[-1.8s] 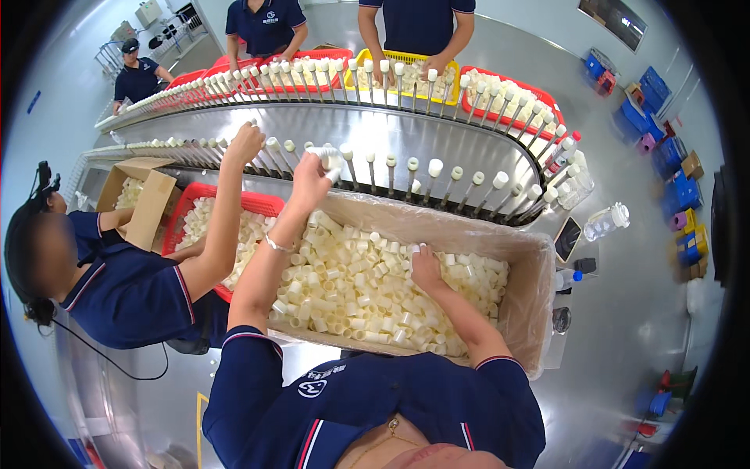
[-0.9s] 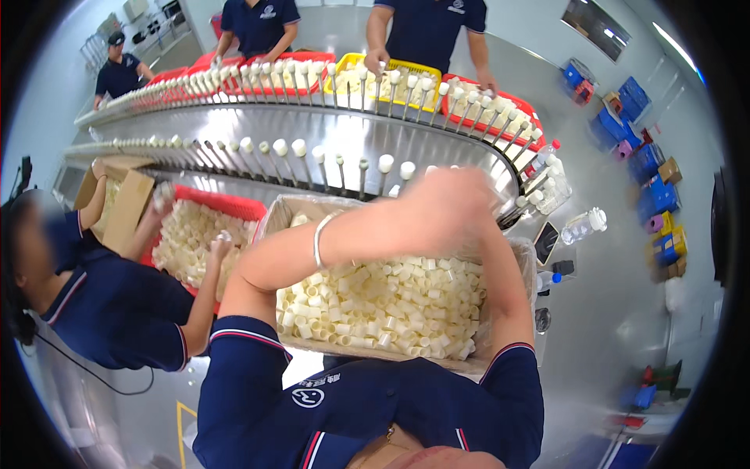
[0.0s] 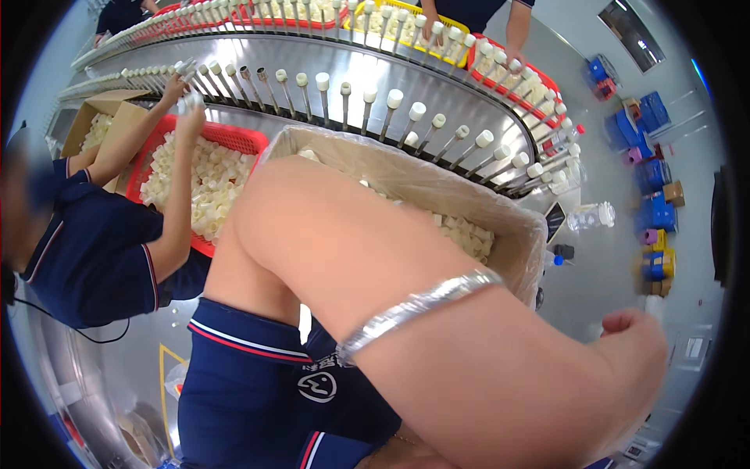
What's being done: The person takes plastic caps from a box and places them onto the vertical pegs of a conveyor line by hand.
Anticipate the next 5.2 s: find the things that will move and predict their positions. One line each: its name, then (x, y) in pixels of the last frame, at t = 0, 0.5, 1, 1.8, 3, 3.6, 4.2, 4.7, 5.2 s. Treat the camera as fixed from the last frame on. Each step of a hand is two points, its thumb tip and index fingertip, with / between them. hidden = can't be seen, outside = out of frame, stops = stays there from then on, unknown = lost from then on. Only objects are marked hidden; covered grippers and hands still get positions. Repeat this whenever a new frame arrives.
left hand: (571, 417)/(590, 395) (537, 358)/(550, 349) (340, 239)/(346, 234) (381, 206)/(393, 193) (396, 209)/(415, 206) (371, 229)/(380, 224) (366, 231)/(375, 225) (360, 231)/(369, 224) (360, 234)/(369, 226)
right hand: (394, 227)/(389, 215) (389, 257)/(389, 246) (451, 152)/(456, 141) (424, 238)/(425, 235) (483, 142)/(493, 139) (539, 174)/(547, 167) (576, 206)/(579, 208) (542, 214)/(555, 232) (542, 215)/(556, 236)

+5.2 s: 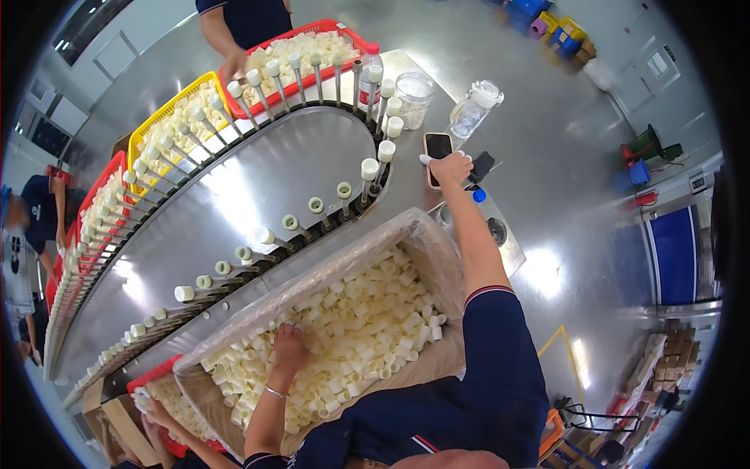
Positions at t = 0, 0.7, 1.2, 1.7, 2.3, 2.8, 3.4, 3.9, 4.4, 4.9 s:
white plastic cap: hidden hidden (282, 349) (217, 330) (216, 265) hidden hidden hidden hidden hidden
white plastic cap: hidden hidden hidden (336, 329) (300, 287) (285, 190) hidden hidden hidden hidden
white plastic cap: hidden hidden hidden hidden hidden hidden hidden (285, 349) (195, 277) hidden
white plastic cap: hidden hidden hidden hidden hidden hidden hidden hidden (317, 295) (318, 175)
left hand: (302, 347)/(300, 336) (292, 343)/(294, 333) (286, 354)/(287, 340) (225, 330)/(216, 316) (220, 279)/(218, 265) (297, 356)/(298, 348) (290, 346)/(289, 336) (301, 355)/(288, 339) (199, 285)/(191, 272) (247, 285)/(242, 266)
right hand: (425, 159)/(458, 158) (365, 312)/(352, 307) (367, 317)/(357, 310) (337, 340)/(333, 326) (308, 282)/(295, 284) (300, 207)/(287, 203) (349, 298)/(337, 294) (359, 292)/(355, 287) (311, 330)/(308, 317) (301, 206)/(302, 188)

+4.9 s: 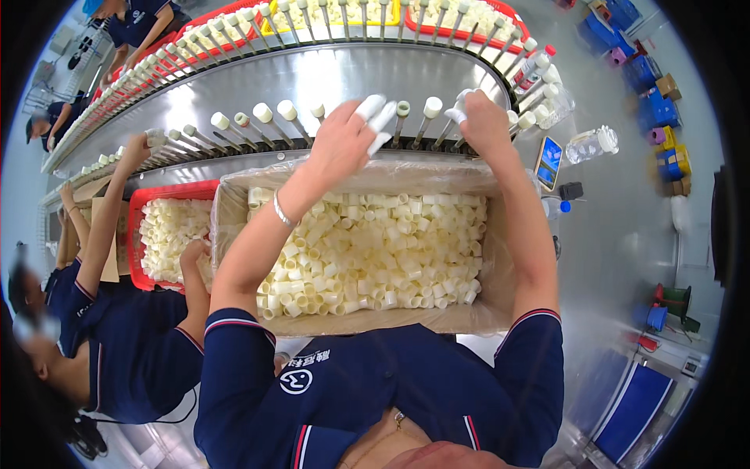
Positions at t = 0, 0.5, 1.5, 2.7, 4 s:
white plastic cap: (461, 106) (432, 106) hidden hidden hidden
left hand: (368, 140)/(382, 119) (368, 224)/(377, 218) (364, 236)/(370, 208) (374, 222)/(390, 208) (366, 231)/(367, 213)
right hand: (454, 112)/(462, 100) (414, 238)/(408, 227) (397, 112)/(401, 100) (406, 230)/(400, 216) (417, 225)/(422, 219)

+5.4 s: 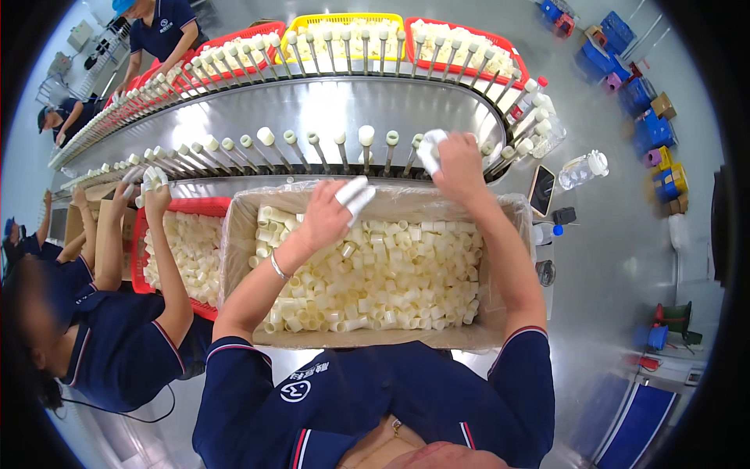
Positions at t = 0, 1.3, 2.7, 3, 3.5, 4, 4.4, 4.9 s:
white plastic cap: hidden hidden hidden hidden (368, 214) (341, 128) hidden hidden
white plastic cap: hidden hidden hidden hidden hidden (394, 171) (401, 125) hidden
left hand: (352, 208)/(367, 191) (347, 186)/(346, 168) (350, 266)/(358, 257) (351, 260)/(364, 245) (372, 225)/(374, 199) (333, 136)/(342, 125) (376, 176)/(391, 161) (360, 263)/(367, 255)
right hand: (430, 156)/(430, 142) (401, 262)/(392, 252) (492, 155)/(495, 144) (436, 239)/(433, 230) (418, 264)/(417, 249) (390, 184)/(393, 165) (410, 147)/(410, 137) (422, 191)/(407, 171)

